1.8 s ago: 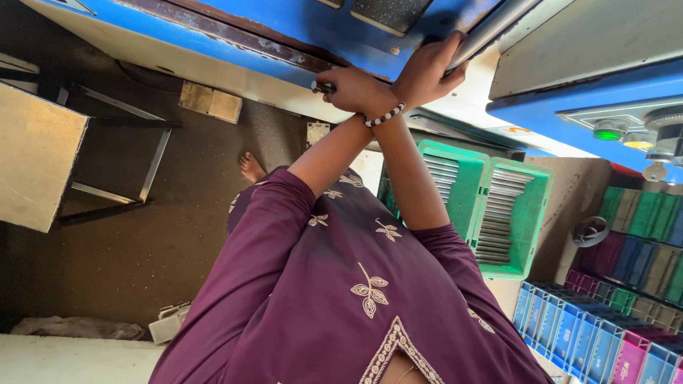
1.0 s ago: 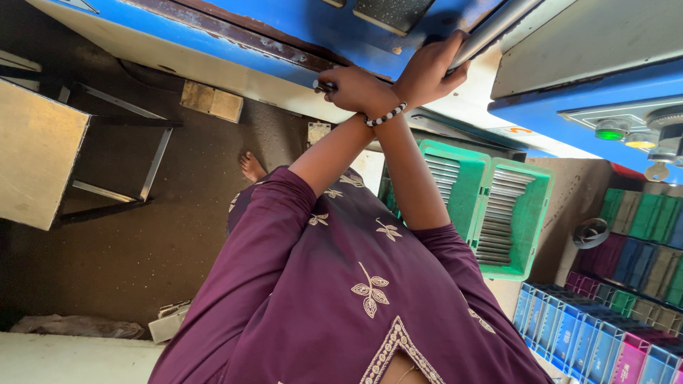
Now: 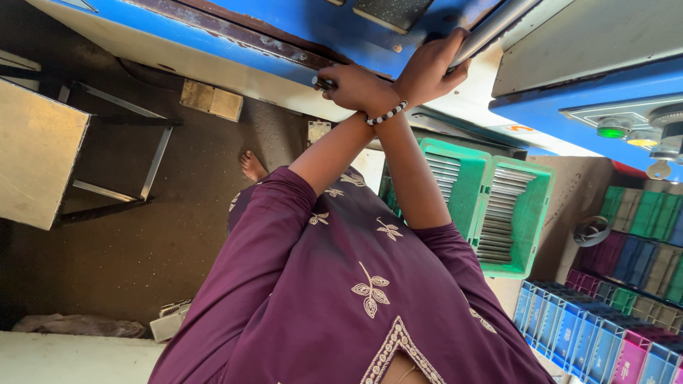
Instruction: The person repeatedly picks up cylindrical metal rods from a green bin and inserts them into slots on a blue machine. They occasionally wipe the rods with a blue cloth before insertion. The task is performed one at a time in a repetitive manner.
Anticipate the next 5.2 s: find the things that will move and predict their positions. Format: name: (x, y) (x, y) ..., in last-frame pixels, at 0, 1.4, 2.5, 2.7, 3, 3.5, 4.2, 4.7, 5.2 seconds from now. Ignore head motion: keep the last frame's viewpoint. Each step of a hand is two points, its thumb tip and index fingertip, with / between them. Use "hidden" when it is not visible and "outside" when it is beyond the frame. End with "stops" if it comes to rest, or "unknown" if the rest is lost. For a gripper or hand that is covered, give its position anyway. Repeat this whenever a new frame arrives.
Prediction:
blue sliding machine door with windows: (320, 19) (320, 19) (320, 19) (320, 19) outside outside outside outside outside
steel rod: (323, 83) (321, 83) (310, 81) (308, 69) (310, 49) (266, 50) (203, 51) (129, 0) outside
left hand: (468, 65)/(469, 42) (468, 68)/(465, 37) (457, 61)/(460, 47) (457, 60)/(456, 42) (458, 64)/(459, 47) (405, 37)/(405, 17) (355, 15)/outside outside outside
right hand: (323, 94)/(320, 83) (320, 96)/(318, 84) (313, 93)/(307, 81) (311, 87)/(309, 72) (310, 67)/(308, 49) (254, 42)/(245, 33) (224, 63)/(213, 55) (113, 14)/(112, 15) outside

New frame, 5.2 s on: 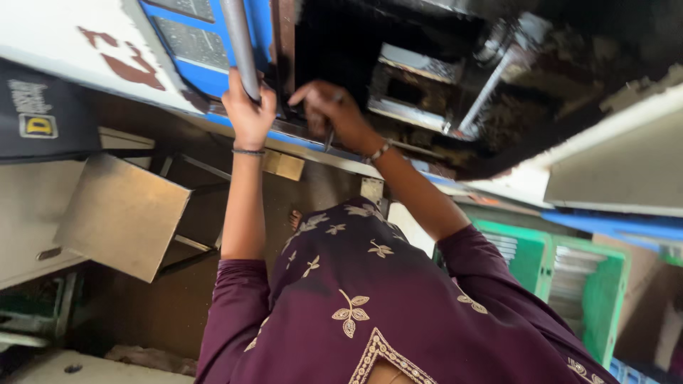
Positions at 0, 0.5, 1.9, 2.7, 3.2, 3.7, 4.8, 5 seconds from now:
blue sliding machine door with windows: (208, 43) (190, 34) (186, 55) (182, 57) (183, 75) (233, 84) (347, 76) (327, 101)
steel rod: (332, 126) (315, 33) (307, 36) hidden hidden hidden hidden hidden
machined steel rod: hidden hidden hidden (337, 28) (339, 33) (424, 114) (583, 256) (455, 219)
left hand: (263, 83)/(255, 74) (201, 62)/(189, 57) (194, 66)/(181, 62) (184, 65)/(174, 63) (180, 70)/(167, 64) (207, 62)/(197, 66) (464, 157)/(461, 133) (373, 215)/(373, 201)
right hand: (312, 94)/(297, 102) outside outside (329, 7)/outside (325, 25)/(335, 2) (414, 122)/(409, 105) (573, 257)/(607, 242) (447, 227)/(444, 215)

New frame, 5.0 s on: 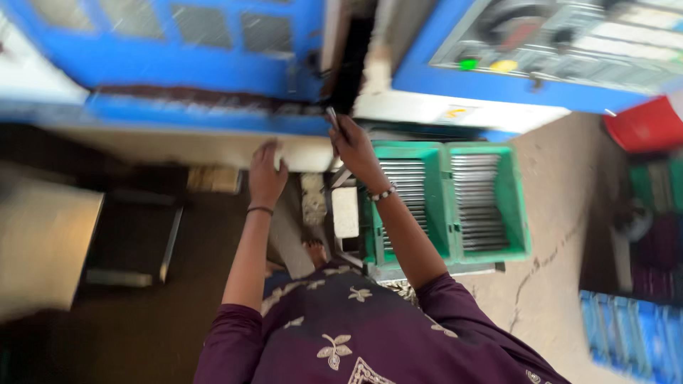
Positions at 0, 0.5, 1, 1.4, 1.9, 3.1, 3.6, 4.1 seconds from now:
machined steel rod: (334, 121) (265, 205) (215, 267) (43, 247) hidden outside outside outside
left hand: (282, 160)/(276, 145) outside outside outside outside outside outside outside
right hand: (329, 129)/(326, 121) (257, 221)/(256, 213) (213, 266)/(212, 255) (58, 264)/(55, 252) outside outside outside outside

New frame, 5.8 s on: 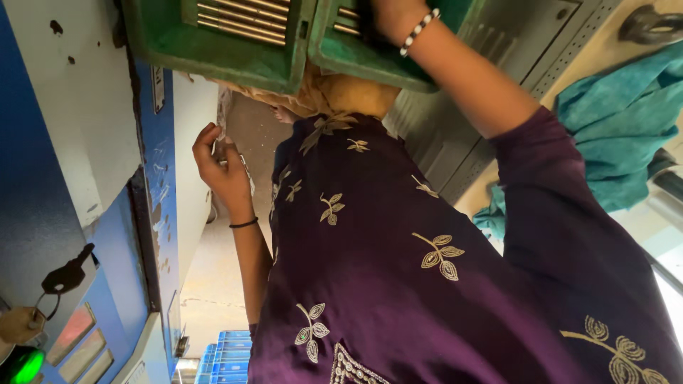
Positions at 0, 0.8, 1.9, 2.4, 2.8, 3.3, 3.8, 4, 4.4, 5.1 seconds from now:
steel rod: hidden hidden (415, 59) outside (64, 317) (68, 291) (76, 264) (74, 260) (69, 265) (44, 268)
left hand: (226, 144)/(216, 130) (246, 138)/(237, 126) (54, 221)/(25, 225) (46, 224)/(22, 227) (58, 228)/(34, 231) (37, 247)/(23, 247) (40, 232)/(26, 235) (38, 223)/(27, 227) (46, 246)/(20, 254) (57, 230)/(25, 230)

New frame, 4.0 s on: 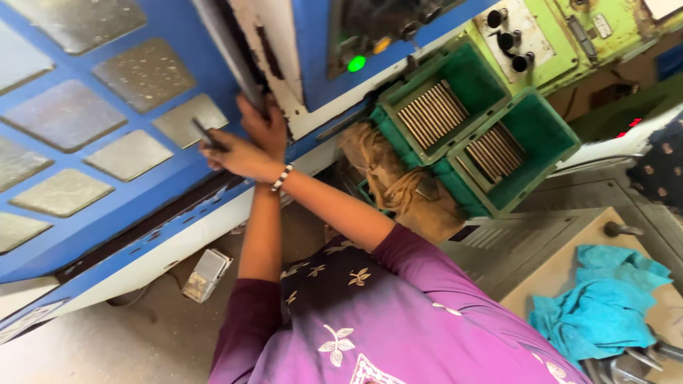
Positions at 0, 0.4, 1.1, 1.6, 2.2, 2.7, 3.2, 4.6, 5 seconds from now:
steel rod: (210, 137) (212, 133) (212, 117) (212, 116) (210, 125) (208, 129) (205, 144) (204, 150) (195, 160)
left hand: (270, 96)/(256, 93) (277, 99)/(262, 88) (287, 101)/(270, 89) (289, 102)/(269, 88) (283, 104)/(271, 94) (279, 102)/(262, 88) (279, 101)/(262, 90) (278, 96)/(260, 90) (284, 101)/(262, 90)
right hand: (202, 152)/(198, 148) (201, 140)/(202, 138) (196, 116)/(203, 128) (197, 119)/(203, 132) (195, 124)/(195, 131) (194, 137)/(197, 136) (205, 157)/(209, 156) (211, 164)/(215, 163) (203, 173)/(208, 168)

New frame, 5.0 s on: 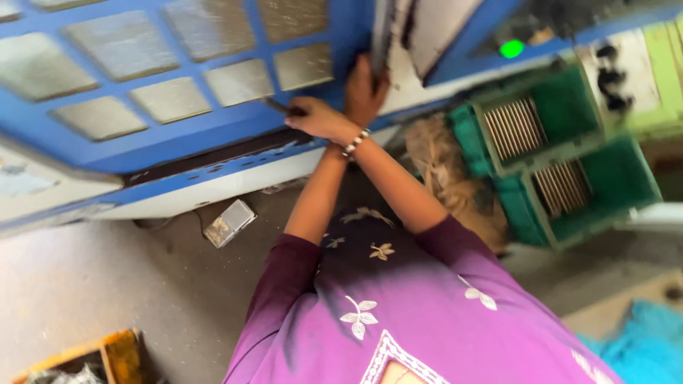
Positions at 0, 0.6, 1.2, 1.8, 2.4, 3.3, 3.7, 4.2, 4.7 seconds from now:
steel rod: (283, 108) (277, 112) (291, 127) (298, 124) (318, 105) (312, 104) (314, 103) (317, 107) (304, 120)
right hand: (287, 123)/(291, 119) (293, 131)/(290, 122) (302, 138)/(301, 131) (309, 136)/(303, 129) (310, 111)/(309, 96) (310, 121)/(303, 109) (313, 122)/(304, 110) (318, 126)/(309, 117) (308, 137)/(305, 132)

